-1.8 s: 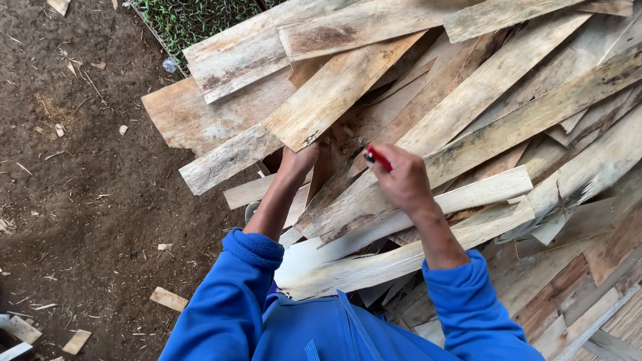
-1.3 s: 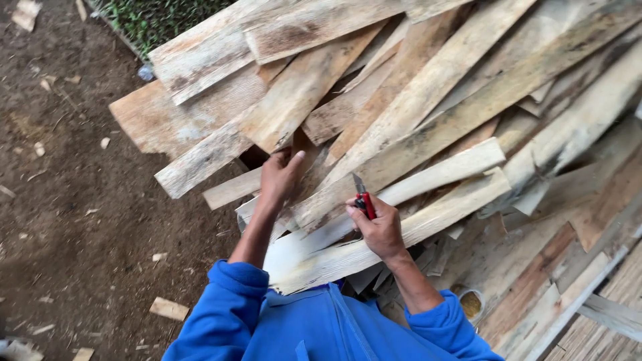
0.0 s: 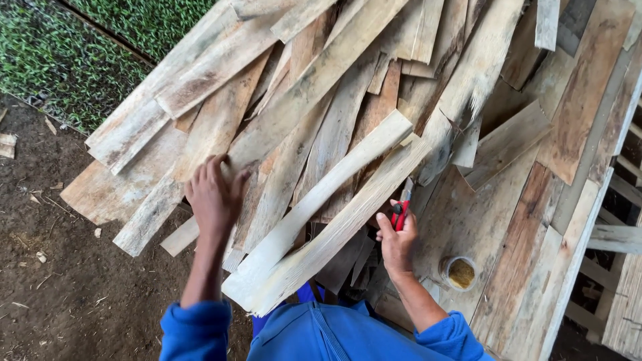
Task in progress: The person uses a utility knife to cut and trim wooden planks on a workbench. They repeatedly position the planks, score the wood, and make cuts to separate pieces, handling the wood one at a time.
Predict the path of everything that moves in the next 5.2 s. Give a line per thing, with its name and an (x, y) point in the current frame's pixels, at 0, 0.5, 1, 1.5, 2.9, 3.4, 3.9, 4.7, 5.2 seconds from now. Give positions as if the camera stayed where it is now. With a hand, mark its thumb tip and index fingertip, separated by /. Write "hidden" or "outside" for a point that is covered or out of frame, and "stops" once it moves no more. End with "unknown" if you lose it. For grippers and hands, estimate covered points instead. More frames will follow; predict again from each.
red utility knife: (402, 209) (354, 174) (407, 198) (406, 189) (415, 214) (436, 190) (454, 165) (626, 218) (608, 185)
wide cracked veneer sheet with dark knots: hidden hidden hidden (441, 152) (441, 152) (439, 151) (438, 138) (596, 164) (554, 147)
white forked veneer strip: (326, 216) (323, 190) (322, 198) (323, 174) (296, 143) (298, 155) (295, 140) (289, 162) (305, 167)
long grey-tan veneer strip: (316, 80) (321, 134) (321, 134) (306, 128) (282, 110) (287, 118) stops
left hand: (248, 172)/(225, 156) (314, 253)/(307, 211) (322, 242)/(325, 203) (305, 238)/(315, 192) (295, 213)/(284, 175) (292, 231)/(290, 181) (291, 211)/(280, 172) (297, 215)/(290, 177) (332, 218)/(315, 182)
right hand: (380, 215)/(391, 204) (340, 189)/(347, 169) (388, 206)/(397, 203) (387, 198)/(392, 201) (393, 224)/(402, 225) (412, 194)/(422, 190) (419, 182)/(428, 172) (555, 230)/(574, 209) (537, 193)/(582, 157)

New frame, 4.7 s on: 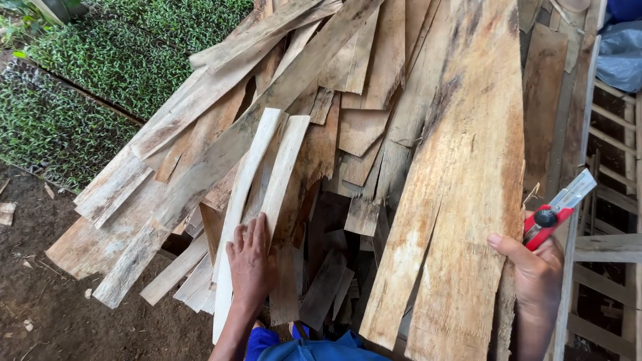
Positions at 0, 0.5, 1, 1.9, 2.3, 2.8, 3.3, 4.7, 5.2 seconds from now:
red utility knife: (550, 219) (522, 191) (381, 183) (402, 179) (402, 180) (378, 140) (385, 127) (530, 220) (501, 195)
wide cracked veneer sheet with dark knots: (466, 170) (429, 160) (329, 132) (336, 121) (316, 122) (312, 111) (309, 105) (336, 113) (316, 118)
white forked veneer strip: (256, 201) (264, 199) (293, 263) stops
short wide brown veneer piece: (361, 130) (361, 130) (361, 130) (361, 130) (361, 130) (361, 130) (364, 125) (515, 141) (486, 131)
left hand: (270, 251)/(260, 215) (296, 249)/(277, 216) (257, 235)/(259, 219) (258, 242)/(280, 217) (261, 220)/(256, 205) (235, 215)/(227, 199) (243, 221)/(237, 203) (271, 249)/(283, 216) (265, 226)/(252, 204)
right hand: (493, 238)/(509, 216) (465, 204)/(499, 169) (354, 192)/(354, 192) (386, 179)/(388, 173) (391, 186)/(390, 185) (366, 151)/(368, 157) (363, 137)/(369, 141) (514, 212)/(526, 222) (492, 200)/(494, 204)

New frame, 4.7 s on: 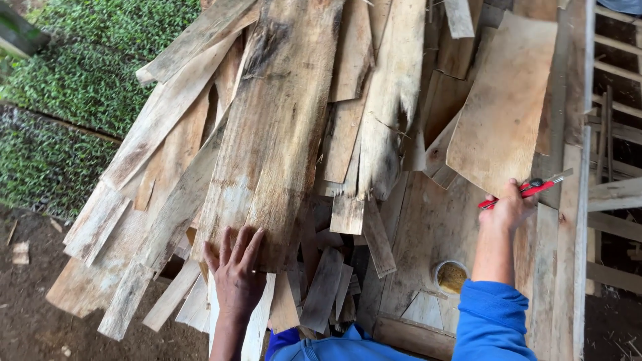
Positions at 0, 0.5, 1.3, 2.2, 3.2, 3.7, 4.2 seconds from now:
red utility knife: (530, 188) (497, 164) (358, 145) (375, 116) (392, 30) (451, 6) (535, 14)
wide cracked veneer sheet with dark knots: (276, 125) (259, 133) (245, 139) (246, 130) (257, 101) (242, 113) (264, 110)
short wide brown veneer piece: (502, 105) (473, 96) (438, 142) stops
long wide golden veneer sheet: hidden hidden (341, 140) (347, 138) (370, 63) (413, 34) (437, 61)
left hand: (256, 264)/(260, 231) (243, 245)/(223, 225) (220, 238)/(207, 222) (214, 239)/(207, 222) (218, 243)/(214, 223) (209, 238)/(194, 222) (236, 266)/(239, 223)
right hand: (511, 181)/(526, 190) (488, 170)/(491, 175) (349, 159)/(354, 165) (361, 128)/(363, 129) (375, 42)/(380, 44) (425, 26)/(434, 31) (505, 21)/(515, 30)

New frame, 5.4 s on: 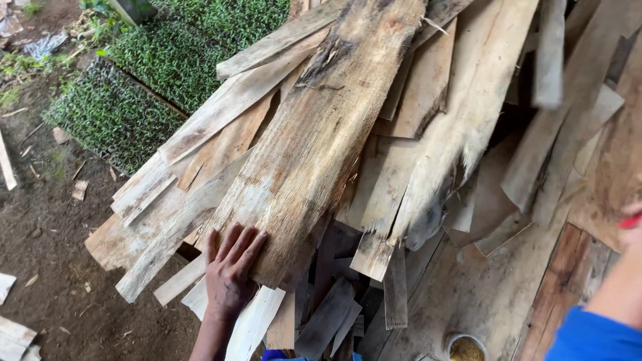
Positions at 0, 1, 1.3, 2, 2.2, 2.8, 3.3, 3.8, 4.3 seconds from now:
red utility knife: hidden (307, 249) (299, 249) (300, 310) (362, 328) outside outside outside outside
wide cracked veneer sheet with dark knots: (316, 135) (227, 216) (247, 220) (256, 236) (303, 251) (554, 324) (597, 303) (569, 299) (566, 300)
left hand: (260, 254)/(263, 234) (167, 353)/(179, 341) (206, 358)/(211, 356) outside outside outside outside outside outside

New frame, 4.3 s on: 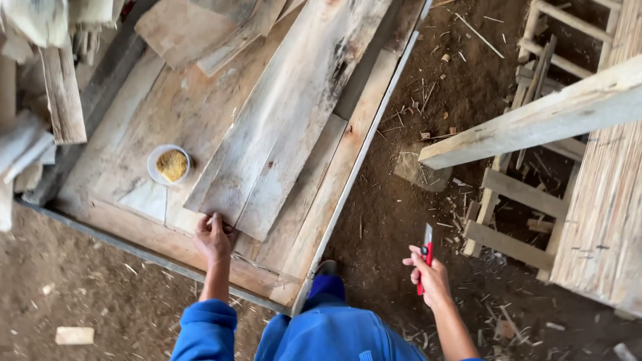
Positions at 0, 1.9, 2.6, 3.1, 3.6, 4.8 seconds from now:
red utility knife: (425, 256) outside outside outside outside outside
wide cracked veneer sheet with dark knots: (286, 110) outside outside outside outside outside
right hand: (414, 256)/(411, 249) outside outside outside outside outside

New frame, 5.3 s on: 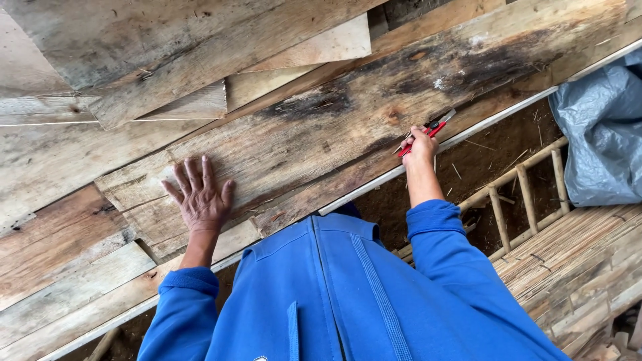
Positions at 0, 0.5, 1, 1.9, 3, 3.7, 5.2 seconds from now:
red utility knife: (428, 132) (440, 130) (528, 97) (384, 108) (390, 103) (357, 117) (406, 120)
wide cracked veneer sheet with dark knots: (351, 115) (354, 125) (354, 151) (322, 124) (314, 128) (302, 131) (314, 108)
left hand: (233, 181)/(204, 158) (262, 212)/(249, 173) (221, 209)/(226, 198) (194, 159)/(188, 136) (269, 145)/(254, 120) (268, 141)/(253, 117) (260, 136)/(224, 102)
right hand: (412, 128)/(420, 128) (422, 124)/(432, 127) (487, 90)/(496, 92) (375, 118)/(387, 97) (382, 109)/(390, 89) (357, 121)/(361, 99) (386, 119)/(410, 109)

